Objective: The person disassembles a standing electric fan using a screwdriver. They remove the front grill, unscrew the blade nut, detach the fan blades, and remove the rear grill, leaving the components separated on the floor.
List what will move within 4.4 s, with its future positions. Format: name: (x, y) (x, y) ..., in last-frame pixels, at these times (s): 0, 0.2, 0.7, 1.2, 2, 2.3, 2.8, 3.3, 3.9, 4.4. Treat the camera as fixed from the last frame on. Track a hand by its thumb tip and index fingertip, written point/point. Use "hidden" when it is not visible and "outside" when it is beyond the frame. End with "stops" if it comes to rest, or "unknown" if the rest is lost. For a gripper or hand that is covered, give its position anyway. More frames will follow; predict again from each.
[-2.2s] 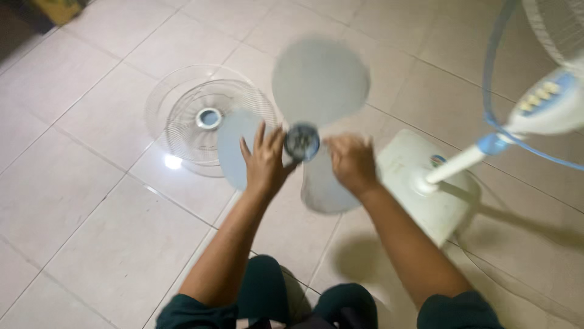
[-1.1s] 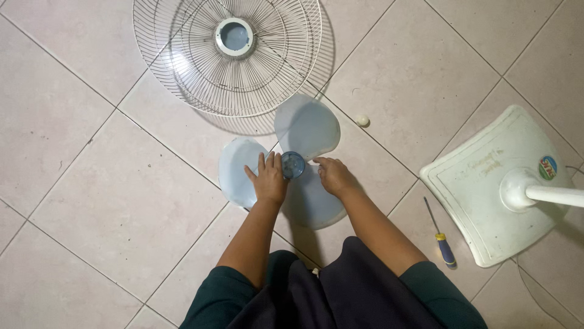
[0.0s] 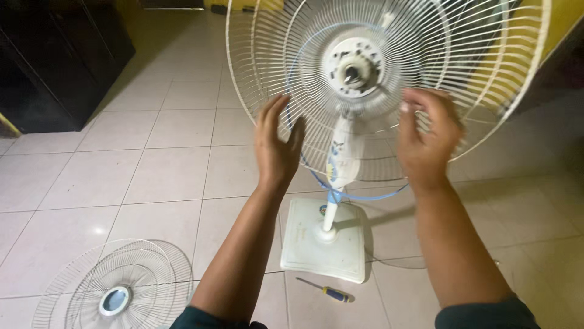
left hand: (302, 119)/(288, 96) (340, 92)/(327, 68) (286, 91)/(247, 70) (268, 117)/(253, 102) (267, 119)/(260, 105) (268, 120)/(261, 106) (267, 120)/(260, 104) (268, 119)/(262, 106) (270, 123)/(261, 106) (271, 126)/(260, 105)
right hand: (407, 104)/(408, 96) (378, 81)/(376, 71) (500, 39)/(514, 22) (461, 42)/(506, 5) (338, 88)/(353, 63) (345, 87)/(350, 65) (351, 83)/(342, 67) (349, 87)/(343, 70) (343, 93)/(353, 60) (344, 90)/(347, 62)

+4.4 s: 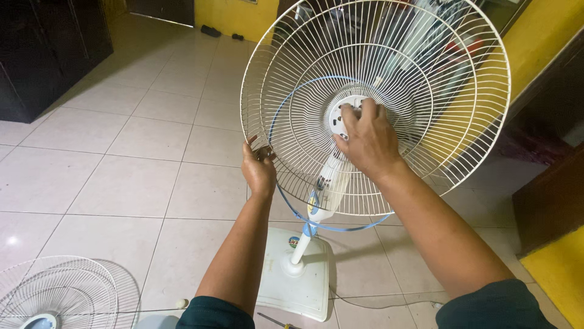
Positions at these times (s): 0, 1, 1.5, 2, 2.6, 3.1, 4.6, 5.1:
left hand: (265, 158)/(256, 136) (317, 164)/(317, 126) (315, 171)/(316, 134) (318, 171)/(320, 135) (321, 171)/(327, 137) (315, 167)/(326, 137) stops
right hand: (342, 137)/(347, 113) (350, 131)/(348, 116) (341, 133)/(344, 111) (344, 130)/(345, 110) (337, 138)/(357, 113) (341, 133)/(352, 113) (346, 138)/(359, 108) (341, 139)/(365, 108)

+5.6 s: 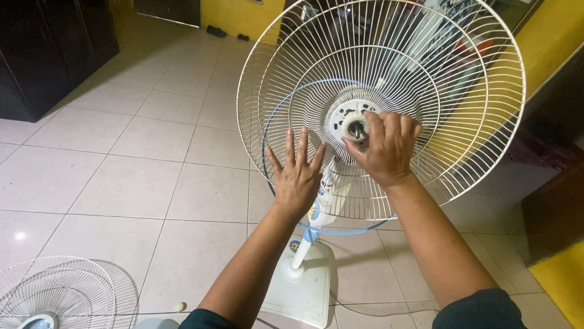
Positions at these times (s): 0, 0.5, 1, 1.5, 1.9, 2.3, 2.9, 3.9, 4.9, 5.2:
left hand: (312, 172)/(324, 143) (315, 171)/(324, 143) (316, 170)/(324, 143) (318, 172)/(325, 145) (318, 171)/(324, 144) (318, 173)/(323, 145) (337, 144)/(336, 117) (341, 153)/(339, 122) stops
right hand: (342, 140)/(366, 113) (349, 140)/(365, 113) (346, 143)/(367, 112) (340, 141)/(370, 111) (344, 141)/(374, 112) (344, 143)/(371, 116) (353, 144)/(363, 110) (353, 141)/(353, 113) (351, 142)/(355, 110) (351, 145)/(356, 110)

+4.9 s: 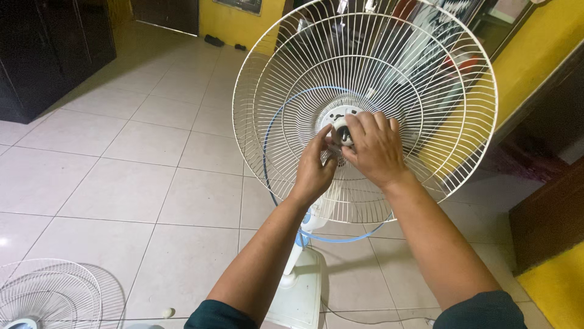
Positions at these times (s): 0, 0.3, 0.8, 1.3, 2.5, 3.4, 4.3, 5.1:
white plastic ring nut: (344, 131) (344, 132) (344, 129) (344, 130) (347, 133) (346, 133) (289, 213) outside
left hand: (333, 157)/(330, 124) (336, 160)/(330, 124) (336, 160)/(330, 124) (336, 160)/(331, 124) (338, 161)/(333, 126) (336, 161)/(332, 127) (283, 235)/(277, 200) outside
right hand: (343, 146)/(346, 115) (342, 149)/(347, 116) (347, 148)/(348, 118) (351, 148)/(347, 116) (346, 150)/(344, 117) (343, 148)/(350, 118) (295, 222)/(295, 194) outside/(210, 324)

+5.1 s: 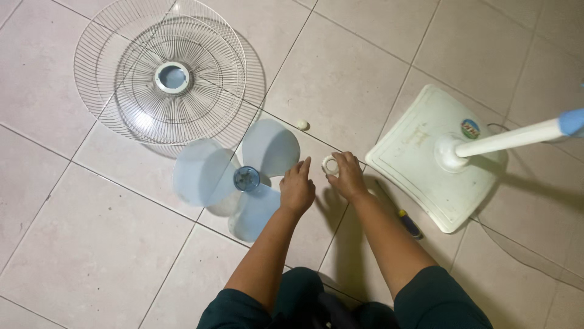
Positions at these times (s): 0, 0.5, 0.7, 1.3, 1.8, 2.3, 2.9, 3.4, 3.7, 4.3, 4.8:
white plastic ring nut: (331, 165) (325, 160) (327, 160) (382, 153) stops
left hand: (309, 183)/(307, 157) (304, 178)/(305, 157) (305, 178)/(305, 156) (308, 180)/(312, 156) (359, 188)/(372, 160) outside outside outside outside outside outside
right hand: (328, 175)/(333, 154) (325, 173)/(329, 154) (327, 173)/(331, 154) (344, 180)/(348, 162) (425, 212)/(433, 195) unknown

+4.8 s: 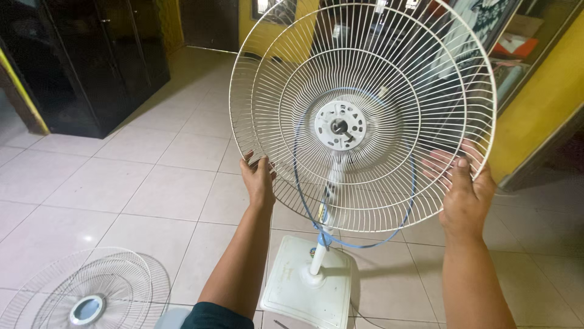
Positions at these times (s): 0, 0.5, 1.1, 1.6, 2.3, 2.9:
white wire rear grill with perforated hub: (340, 125) (329, 137) (193, 275) outside outside outside
left hand: (265, 158)/(253, 152) (247, 174)/(235, 168) outside outside outside outside
right hand: (462, 160)/(461, 144) (463, 181)/(459, 165) (284, 254)/(279, 248) outside outside outside

